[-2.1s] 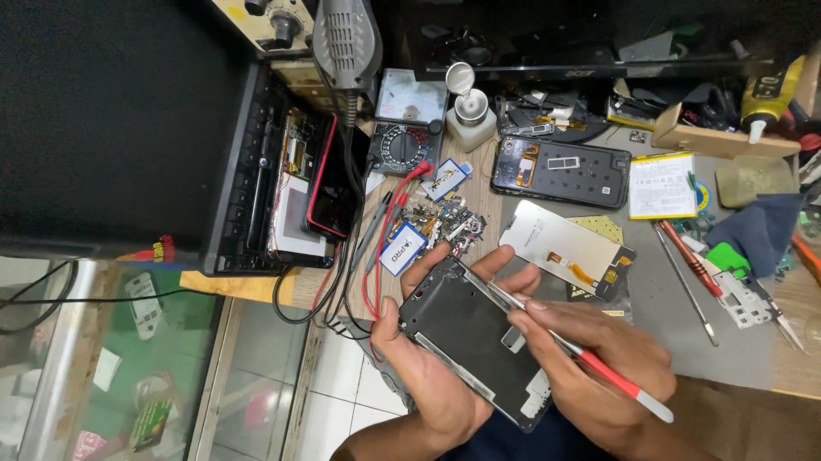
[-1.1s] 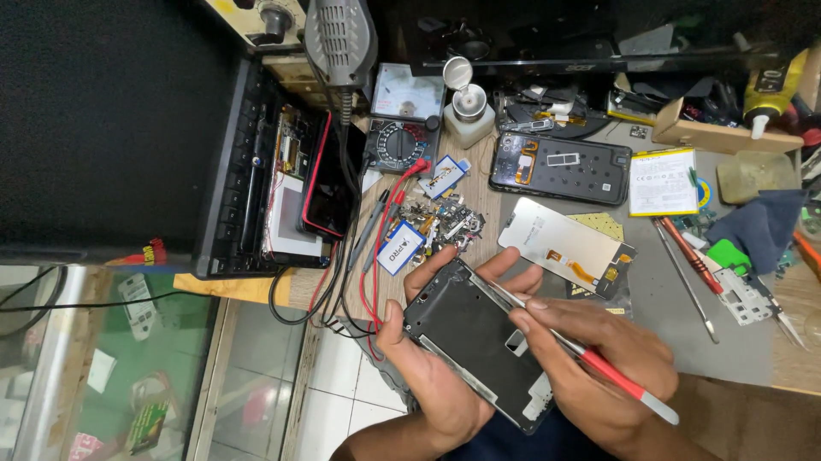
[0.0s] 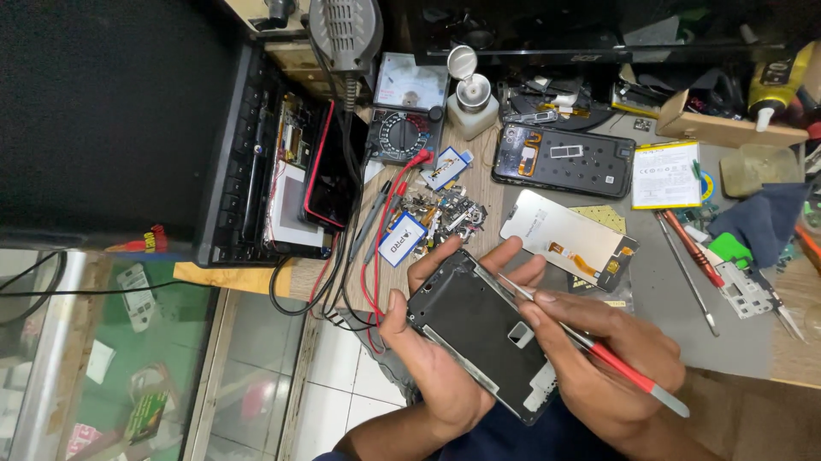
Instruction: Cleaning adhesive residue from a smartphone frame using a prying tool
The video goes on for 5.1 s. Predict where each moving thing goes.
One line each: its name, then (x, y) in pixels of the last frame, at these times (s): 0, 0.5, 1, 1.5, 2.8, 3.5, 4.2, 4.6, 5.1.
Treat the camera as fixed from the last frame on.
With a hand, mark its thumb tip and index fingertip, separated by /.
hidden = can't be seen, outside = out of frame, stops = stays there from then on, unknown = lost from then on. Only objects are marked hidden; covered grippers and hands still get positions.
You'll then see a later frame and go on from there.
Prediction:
black smartphone frame: (488, 336) (494, 338) (497, 342) (500, 344) (505, 339) (470, 321) stops
red-handled metal tweezers: (594, 346) (592, 344) (596, 345) (595, 341) (600, 335) (565, 352) (553, 345) (546, 342) (545, 341)
left hand: (399, 295)/(457, 246) (407, 299)/(464, 252) (410, 301)/(468, 256) (413, 307)/(474, 258) (419, 296)/(479, 259) (375, 275)/(430, 227) stops
right hand: (526, 303)/(545, 302) (526, 301)/(546, 301) (528, 298)/(548, 297) (526, 298)/(545, 295) (532, 287)/(551, 292) (522, 330)/(527, 325) (508, 322)/(519, 318) stops

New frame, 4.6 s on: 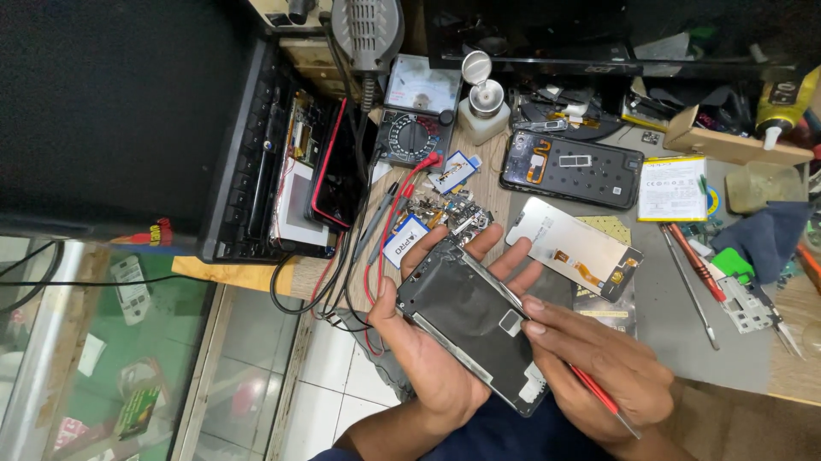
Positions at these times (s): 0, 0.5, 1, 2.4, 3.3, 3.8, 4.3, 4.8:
red-handled metal tweezers: (555, 351) (554, 350) (561, 347) (570, 347) (572, 353) (570, 353) (569, 358) (565, 360)
left hand: (386, 280)/(444, 234) (387, 278)/(442, 232) (395, 281)/(451, 236) (403, 293)/(456, 243) (393, 284)/(450, 237) (395, 289)/(450, 241) (393, 286)/(448, 239) (395, 282)/(450, 239)

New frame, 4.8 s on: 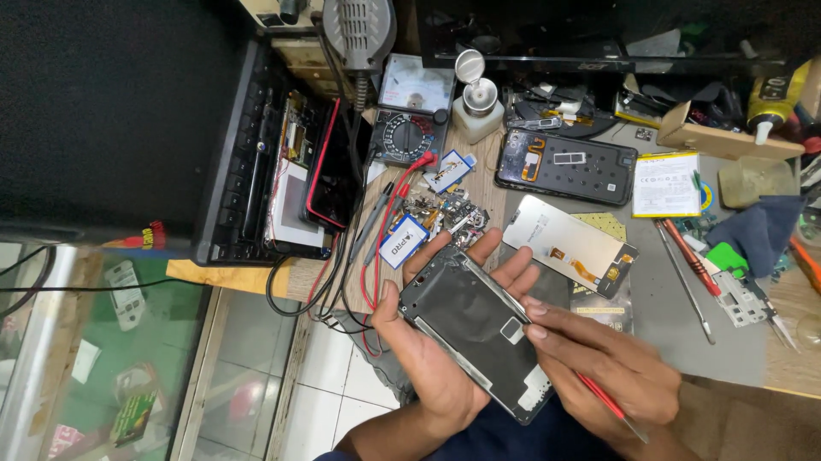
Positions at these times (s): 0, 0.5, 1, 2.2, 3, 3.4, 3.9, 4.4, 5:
black smartphone frame: (481, 333) (481, 334) (482, 332) (492, 333) (495, 337) stops
left hand: (390, 282)/(445, 238) (387, 290)/(442, 241) (392, 285)/(446, 239) (404, 291)/(459, 244) (408, 292)/(464, 249) (411, 294)/(468, 250) (404, 290)/(464, 246) (405, 295)/(466, 250) (414, 301)/(470, 254)
right hand: (522, 332)/(533, 328) (518, 329)/(525, 325) (523, 326)/(531, 330) (521, 319)/(525, 314) (522, 315)/(524, 308) (523, 313)/(525, 308) (524, 323)/(534, 326) (525, 324)/(529, 321) (520, 316)/(524, 313)

